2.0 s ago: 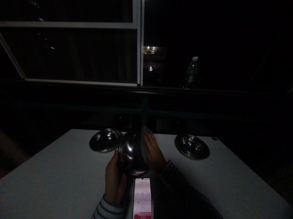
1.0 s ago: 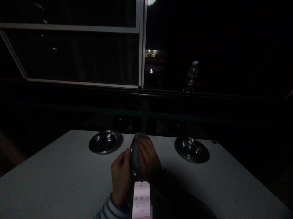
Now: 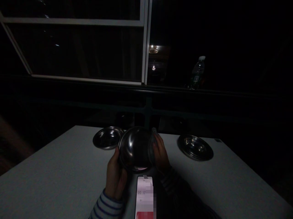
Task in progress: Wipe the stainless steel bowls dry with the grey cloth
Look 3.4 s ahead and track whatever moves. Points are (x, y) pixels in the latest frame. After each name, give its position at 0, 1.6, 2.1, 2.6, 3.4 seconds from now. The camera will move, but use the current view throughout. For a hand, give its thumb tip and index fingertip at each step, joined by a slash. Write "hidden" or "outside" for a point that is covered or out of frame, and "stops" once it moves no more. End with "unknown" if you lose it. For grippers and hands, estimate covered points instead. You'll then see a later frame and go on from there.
stainless steel bowl: (136, 150) (138, 155) (136, 151) (142, 147) (140, 144)
grey cloth: (152, 147) (150, 144) (151, 146) (149, 153) (171, 147)
left hand: (122, 147)/(127, 142) (126, 147)/(131, 144) (121, 144)/(125, 141) (127, 145)/(132, 144) (131, 141)/(133, 142)
right hand: (154, 143)/(153, 132) (151, 141)/(148, 132) (154, 145)/(150, 137) (143, 161)/(136, 153) (174, 137)/(173, 131)

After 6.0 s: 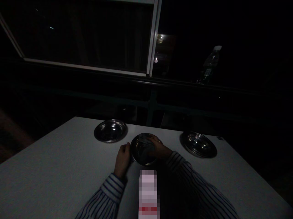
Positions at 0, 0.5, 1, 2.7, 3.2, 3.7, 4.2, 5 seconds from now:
grey cloth: (146, 147) (140, 145) (136, 144) (141, 147) (150, 144) (142, 148) hidden hidden
left hand: (130, 143)/(130, 146) (131, 144)/(135, 146) (132, 144)/(136, 147) (131, 145)/(133, 144) (131, 144)/(133, 143) (128, 144)/(130, 143) (126, 144)/(127, 141) (134, 146)/(134, 146)
right hand: (148, 155)/(145, 139) (141, 153)/(135, 152) (136, 146)/(134, 145) (141, 148)/(139, 149) (152, 146)/(147, 147) (142, 149)/(137, 148) (162, 156)/(155, 154) (174, 162)/(171, 157)

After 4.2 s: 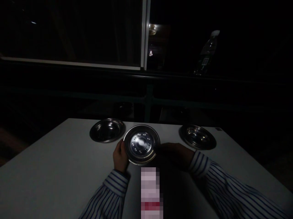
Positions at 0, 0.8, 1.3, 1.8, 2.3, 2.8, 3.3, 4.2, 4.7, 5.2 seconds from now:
stainless steel bowl: (142, 145) (150, 148) (166, 139) (171, 136) (174, 135) (174, 135) (174, 135) hidden hidden hidden
stack of stainless steel bowls: (198, 137) (198, 137) (198, 137) (198, 137) (198, 137) (200, 135) (178, 124) (165, 136) (174, 134) (194, 137)
left hand: (124, 143)/(125, 139) (133, 144)/(133, 144) (148, 140)/(147, 138) (151, 136)/(151, 139) (177, 125)/(175, 129) (186, 129)/(183, 131) (163, 116)/(162, 120) (153, 130)/(149, 133) (162, 128)/(161, 133) (181, 130)/(181, 134)
right hand: (161, 153)/(155, 150) (174, 156)/(171, 152) (178, 142)/(173, 140) (190, 138)/(185, 137) (214, 129)/(210, 130) (212, 133)/(210, 136) unknown

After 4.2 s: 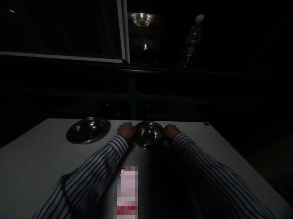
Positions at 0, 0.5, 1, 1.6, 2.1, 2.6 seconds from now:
stack of stainless steel bowls: (150, 134) (158, 132) (180, 134) (174, 137) stops
left hand: (137, 128)/(134, 131) (146, 126)/(145, 131) (167, 127)/(167, 132) (126, 136)/(127, 136) (68, 149)/(69, 151) (78, 146)/(79, 147)
right hand: (163, 130)/(164, 134) (172, 130)/(170, 134) (192, 131)/(190, 134) (167, 124)/(163, 123) (95, 139)/(96, 139) (85, 144)/(88, 143)

